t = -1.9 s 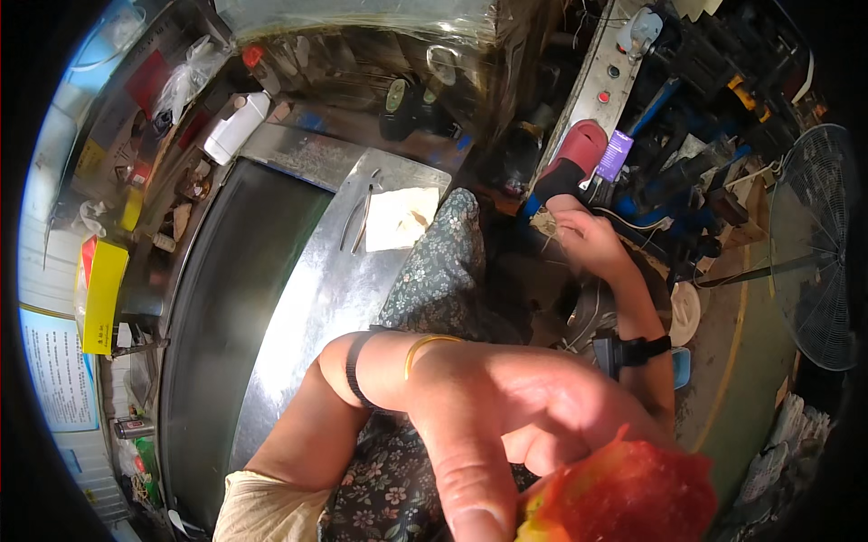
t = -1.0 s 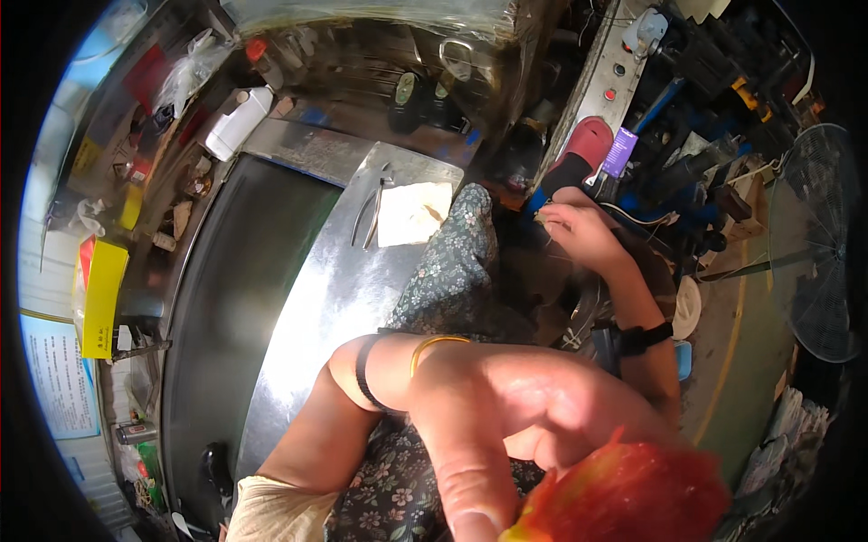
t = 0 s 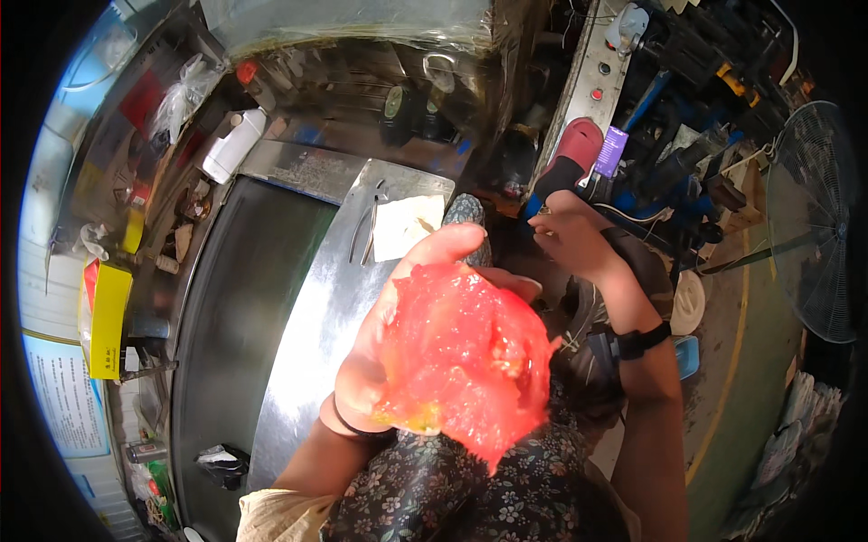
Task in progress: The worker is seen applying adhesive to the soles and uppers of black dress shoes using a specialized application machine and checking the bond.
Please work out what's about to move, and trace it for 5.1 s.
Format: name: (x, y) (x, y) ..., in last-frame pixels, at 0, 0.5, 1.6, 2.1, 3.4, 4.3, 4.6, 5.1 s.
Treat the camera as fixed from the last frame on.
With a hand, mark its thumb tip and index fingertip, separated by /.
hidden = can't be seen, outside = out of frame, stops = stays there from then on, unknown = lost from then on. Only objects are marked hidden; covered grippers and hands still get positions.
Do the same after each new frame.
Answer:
partly eaten red tomato: (465, 358) (501, 349) (506, 320) (511, 317) (547, 461) (551, 510) (540, 500) (551, 491)
left hand: (400, 411)/(497, 249) (457, 415)/(488, 266) (488, 391)/(480, 239) (493, 393)/(495, 251) (448, 524)/(602, 378) outside/(601, 500) outside/(598, 478) outside/(611, 450)
right hand: (539, 236)/(536, 221) (542, 240)/(538, 224) (544, 246)/(539, 228) (546, 248)/(541, 230) stops

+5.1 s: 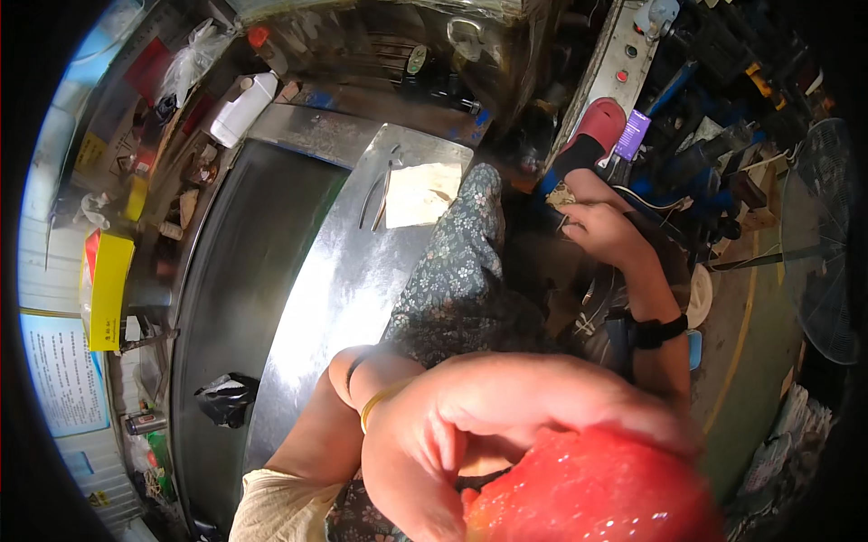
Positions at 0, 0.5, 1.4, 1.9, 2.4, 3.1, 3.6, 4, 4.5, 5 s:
partly eaten red tomato: (594, 493) (594, 401) (473, 419) (485, 474) (538, 462) (739, 334) (693, 173) (690, 233) (661, 225) (658, 200)
left hand: outside/(667, 449) (470, 489)/(605, 289) (462, 485)/(459, 324) (452, 524)/(479, 403) (508, 506)/(532, 408) (734, 379)/(740, 280) (634, 187)/(743, 180) (619, 221)/(666, 200) (597, 158)/(658, 171) (572, 256)/(697, 192)
right hand: (569, 228)/(565, 210) (571, 229)/(567, 210) (523, 335)/(523, 317) (517, 324)/(515, 314) (655, 279)/(662, 262) (677, 249)/(679, 253) (680, 260)/(682, 262) stops

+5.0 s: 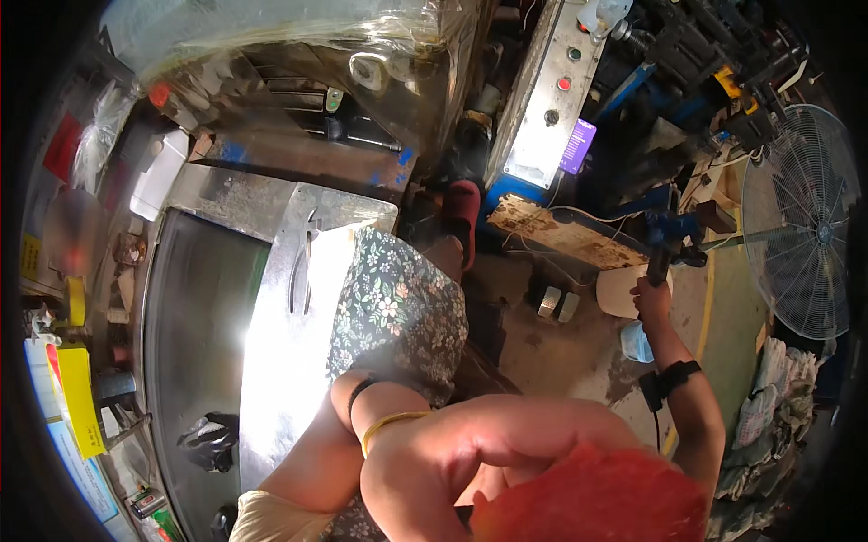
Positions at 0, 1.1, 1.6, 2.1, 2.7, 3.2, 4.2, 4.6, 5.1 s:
partly eaten red tomato: (597, 501) (206, 494) (210, 502) (261, 495) (594, 453) (544, 353) (532, 432) (553, 223) (562, 230)
left hand: outside/(647, 501) (229, 527)/(187, 461) (231, 533)/(196, 475) (245, 521)/(228, 432) (460, 483)/(660, 380) (410, 344)/(588, 375) (424, 454)/(573, 404) (466, 261)/(538, 179) (480, 209)/(512, 169)
right hand: (640, 278)/(643, 279) (479, 241)/(481, 253) (509, 255)/(507, 266) (612, 275)/(599, 285) (641, 282)/(642, 290) stops

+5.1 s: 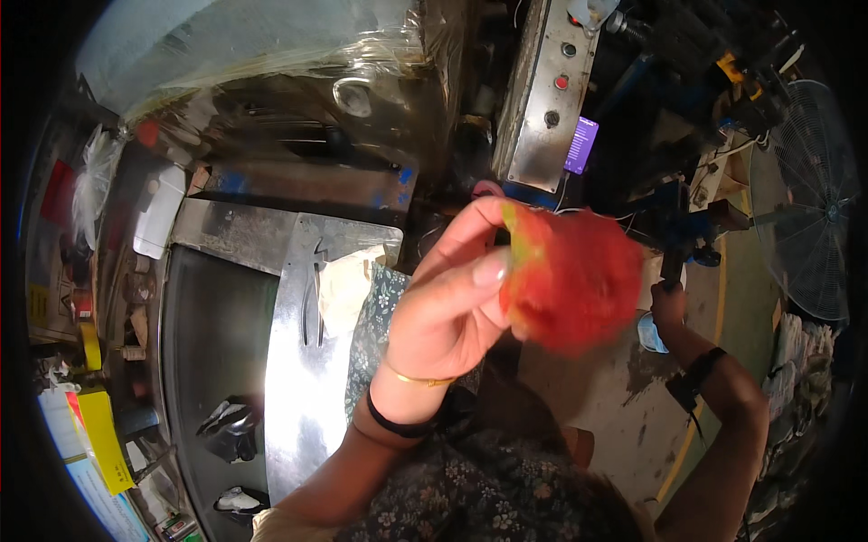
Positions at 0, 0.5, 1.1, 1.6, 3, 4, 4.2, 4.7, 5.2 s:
partly eaten red tomato: (571, 278) (560, 462) (558, 454) (568, 479) (578, 513) (569, 516) (569, 519) (562, 463) (536, 457)
left hand: (483, 264)/(514, 210) (418, 456)/(547, 359) (394, 502)/(557, 333) outside/(561, 430) (430, 523)/(577, 459) (411, 531)/(572, 469) (404, 537)/(563, 479) outside/(622, 454) (429, 536)/(605, 401)

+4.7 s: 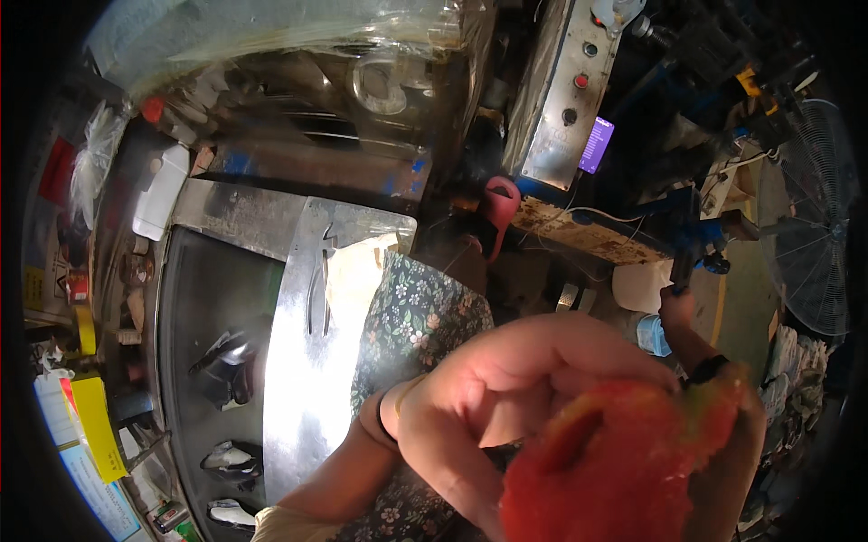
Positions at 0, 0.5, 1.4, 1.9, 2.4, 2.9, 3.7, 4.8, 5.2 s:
partly eaten red tomato: (613, 463) (592, 458) (569, 464) (341, 487) (335, 489) (340, 490) (304, 479) (352, 491) (360, 479)
cream paper napkin: (354, 274) (354, 274) (354, 274) (354, 274) (354, 274) (325, 362) outside outside outside
left hand: outside/(671, 452) outside/(657, 402) (529, 504)/(675, 378) (332, 514)/(329, 443) (326, 516)/(321, 457) (330, 511)/(324, 463) (296, 504)/(295, 447) (326, 525)/(338, 457) (347, 525)/(338, 433)
right hand: (663, 290)/(668, 292) (663, 290)/(668, 291) (663, 288)/(667, 289) (623, 239)/(628, 233) (399, 270)/(381, 237) (386, 289)/(376, 278) (335, 365)/(307, 345) unknown

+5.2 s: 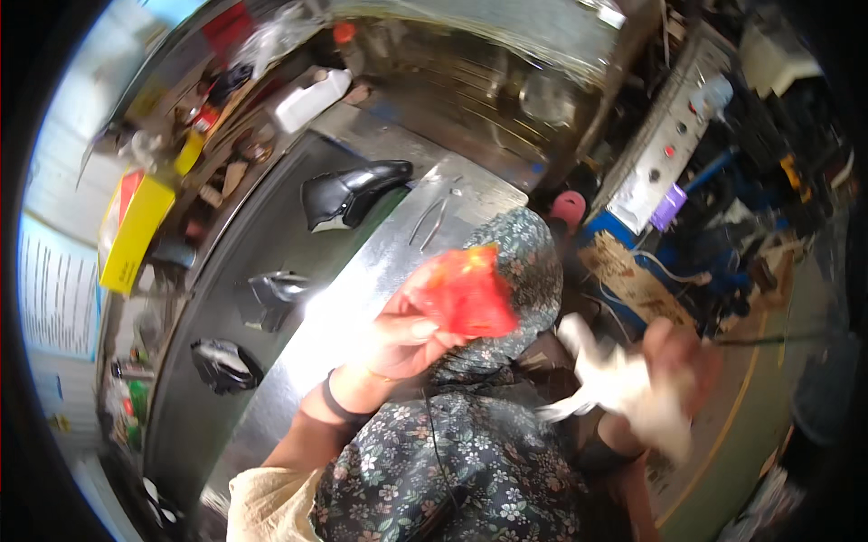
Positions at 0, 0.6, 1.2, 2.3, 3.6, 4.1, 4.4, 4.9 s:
partly eaten red tomato: (464, 293) (591, 438) (673, 434) (699, 194) (694, 178) (699, 205) (701, 168) (702, 183)
cream paper napkin: (617, 383) (498, 333) (564, 340) hidden hidden hidden hidden hidden
left hand: (427, 331)/(459, 257) (421, 479)/(595, 410) (532, 445)/(689, 407) (610, 180)/(711, 190) (644, 170)/(683, 169) (679, 228)/(686, 185) (666, 175)/(682, 151) (682, 203)/(691, 167)
right hand: (660, 386)/(657, 380) (506, 332)/(506, 326) (577, 328)/(578, 321) (690, 320)/(689, 316) stops

